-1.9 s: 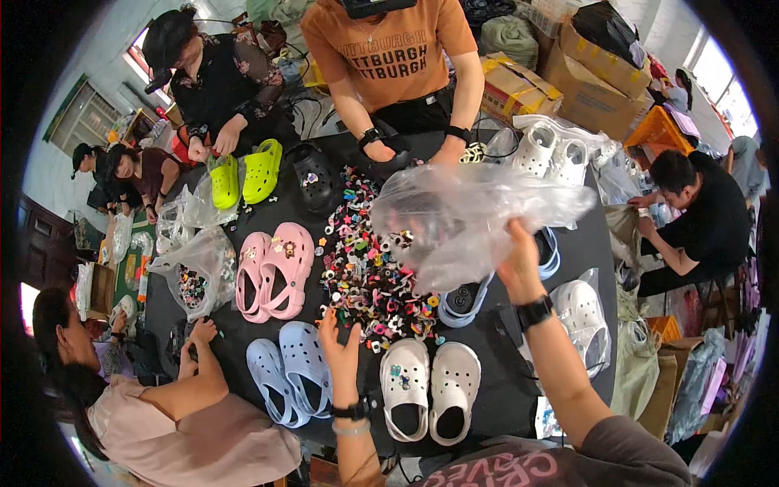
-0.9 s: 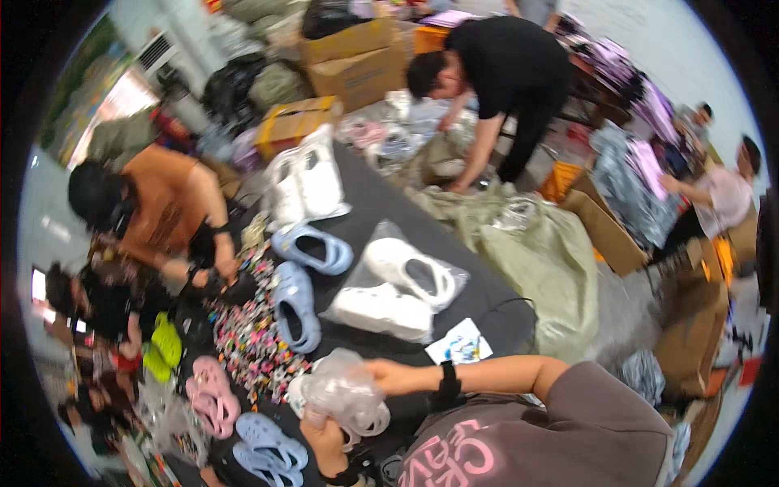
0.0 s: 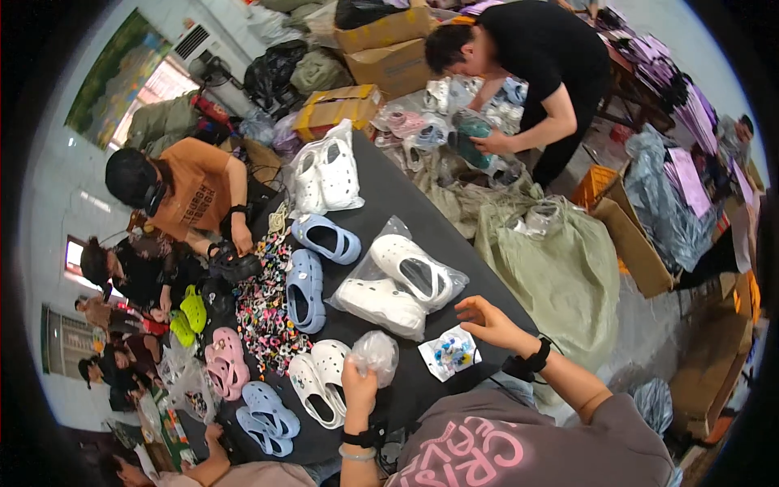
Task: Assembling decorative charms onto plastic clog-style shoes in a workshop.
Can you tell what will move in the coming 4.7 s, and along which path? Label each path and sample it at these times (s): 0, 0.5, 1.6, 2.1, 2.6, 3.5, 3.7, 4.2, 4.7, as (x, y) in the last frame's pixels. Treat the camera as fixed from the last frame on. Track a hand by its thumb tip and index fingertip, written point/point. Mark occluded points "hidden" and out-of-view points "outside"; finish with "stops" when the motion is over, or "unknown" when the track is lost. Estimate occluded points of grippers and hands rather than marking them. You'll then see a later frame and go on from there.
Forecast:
clear plastic bag: (374, 357) (389, 381) (388, 395) (398, 429) (389, 412) outside outside outside outside
left hand: (369, 366)/(363, 356) (386, 385)/(377, 372) (388, 404)/(374, 390) (398, 428)/(384, 422) (391, 419)/(377, 418) outside outside outside outside
right hand: (462, 329)/(458, 307) (402, 376)/(367, 375) (398, 391)/(374, 397) (408, 433)/(393, 439) (402, 409)/(381, 412) outside/(316, 475) (339, 478)/(320, 464) (341, 461)/(326, 449) (373, 461)/(363, 459)

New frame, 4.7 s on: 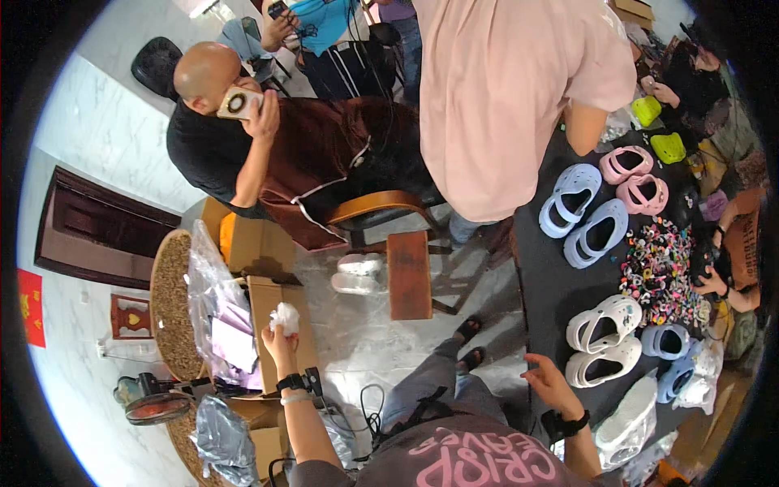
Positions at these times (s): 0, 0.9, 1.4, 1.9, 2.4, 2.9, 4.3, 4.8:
clear plastic bag: (285, 318) (330, 198) hidden hidden hidden hidden hidden hidden
left hand: (278, 322)/(273, 320) (327, 196)/(327, 194) (351, 199)/(350, 197) (341, 191)/(337, 181) (351, 193)/(343, 184) (352, 190)/(345, 179) (414, 406)/(423, 390) (532, 375)/(545, 361)
right hand: (527, 379)/(528, 359) (468, 361)/(477, 349) (419, 359)/(429, 352) (403, 355)/(411, 349) (402, 359)/(411, 353) (392, 354)/(400, 348) (461, 485)/(471, 476) outside/(558, 472)

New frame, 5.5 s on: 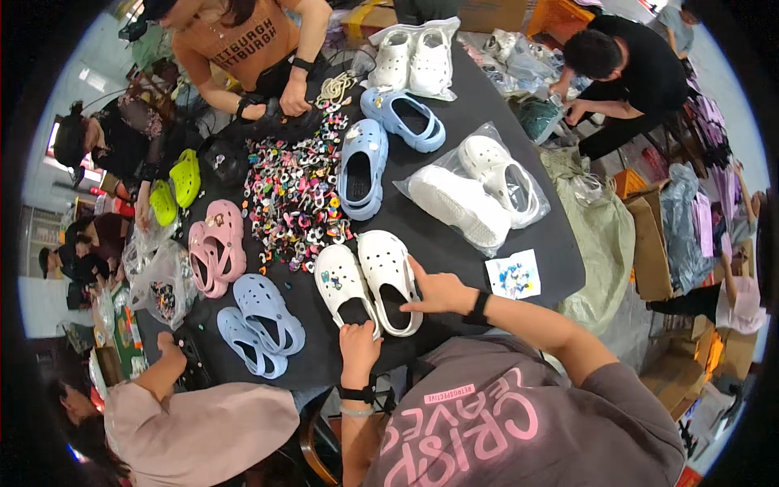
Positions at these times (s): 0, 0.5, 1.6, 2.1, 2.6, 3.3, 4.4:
white clog (left foot): (344, 290) (348, 313) (354, 314) (347, 313) stops
white clog (right foot): (389, 281) (420, 270) (409, 276) stops
light blue shoe charm: hidden hidden hidden (352, 268) (433, 340) (450, 341) (396, 263)
left hand: (381, 340)/(371, 335) (383, 345)/(366, 335) (367, 325)/(330, 303) (338, 340)/(321, 319) (403, 350)/(397, 340) (420, 354)/(415, 349) (400, 275)/(398, 275)
right hand: (406, 310)/(416, 257) (443, 278)/(428, 237) (371, 244)/(370, 240) (388, 278)/(374, 271) (425, 329)/(410, 327) (452, 344)/(445, 336) (430, 284)/(430, 285)

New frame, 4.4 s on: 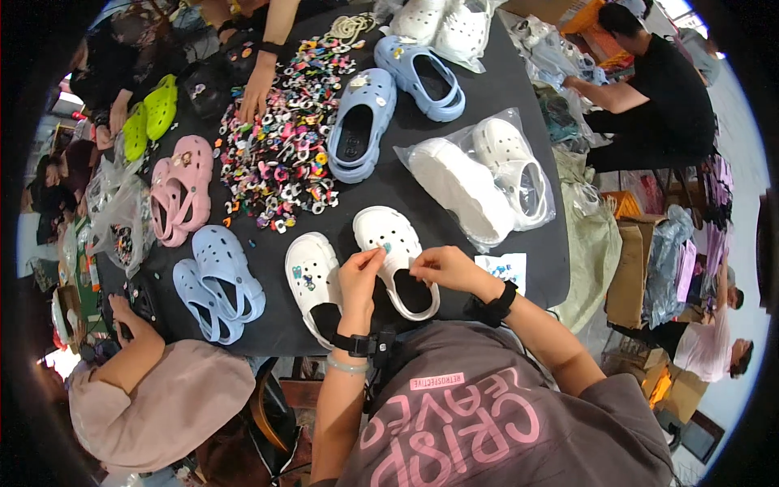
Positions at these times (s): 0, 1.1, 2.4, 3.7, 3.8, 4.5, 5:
white clog (left foot): (315, 287) (315, 287) (315, 287) (337, 290) stops
white clog (right foot): (396, 261) (395, 257) (398, 258) (383, 273) stops
light blue shoe charm: (386, 248) (370, 238) (360, 252) stops
left hand: (382, 252)/(380, 250) (370, 242)/(367, 247) (372, 236)/(368, 243) (335, 314)/(324, 309) (338, 314)/(326, 310) (292, 217)/(284, 209) (283, 206)/(279, 203)
right hand: (415, 271)/(414, 270) (391, 300)/(395, 281) (400, 265)/(393, 267) (410, 287)/(410, 260) (408, 289)/(408, 261) (440, 282)/(434, 260) (449, 279)/(443, 259)

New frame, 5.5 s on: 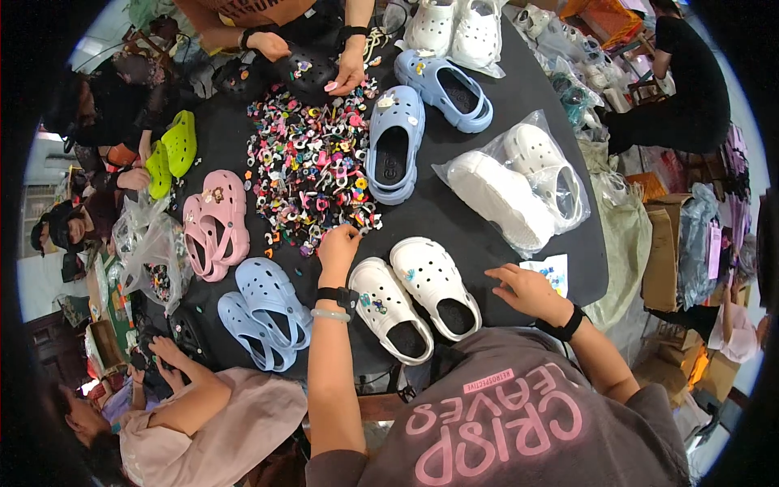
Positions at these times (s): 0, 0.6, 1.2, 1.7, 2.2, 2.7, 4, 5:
multicolored round shoe charm: hidden (412, 346) (454, 365) (462, 310) (450, 286) (441, 267) (436, 271) (443, 271)
left hand: (360, 237)/(354, 234) (394, 345)/(398, 348) (433, 363)/(414, 339) (449, 308)/(451, 305) (446, 290)/(446, 292) (446, 299)/(451, 292) (430, 282)/(435, 265) (425, 322)/(444, 308)
right hand: (498, 293)/(490, 274) (448, 328)/(429, 311) (453, 347)/(446, 343) (473, 308)/(467, 301) (453, 282)/(448, 280) (448, 257)/(445, 260) (436, 266)/(453, 260) (492, 268)/(491, 268)

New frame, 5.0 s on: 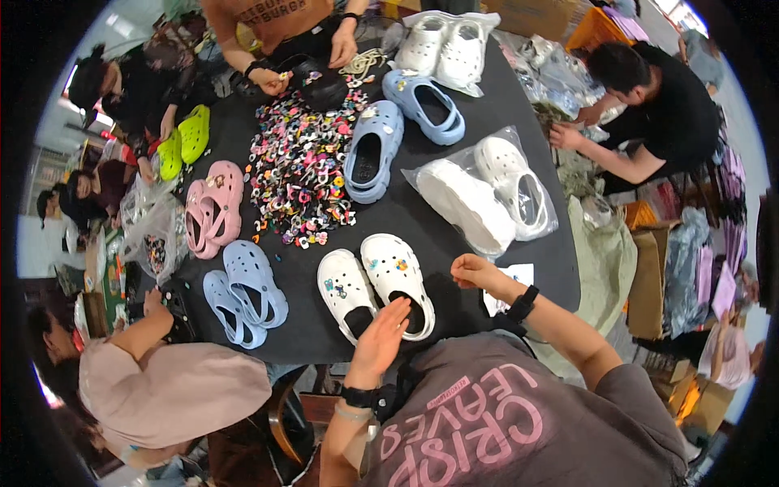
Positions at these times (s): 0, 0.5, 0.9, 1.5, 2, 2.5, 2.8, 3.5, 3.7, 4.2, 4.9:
yellow flower shoe charm: hidden hidden hidden (345, 184) (342, 188) (340, 189) (326, 208) (386, 271) (389, 270) (395, 267) (396, 269)
left hand: (381, 310)/(402, 302) (306, 287)/(315, 281) (307, 265)/(314, 260) (320, 215)/(317, 204) (340, 190)/(333, 181) (343, 190)/(334, 184) (326, 210)/(322, 206) (380, 269)/(381, 265) (384, 265)/(384, 263) (395, 283)/(391, 268) (411, 286)/(392, 269)
right hand: (453, 271)/(453, 271) (424, 279)/(404, 263) (422, 273)/(406, 266) (450, 279)/(438, 263) unknown

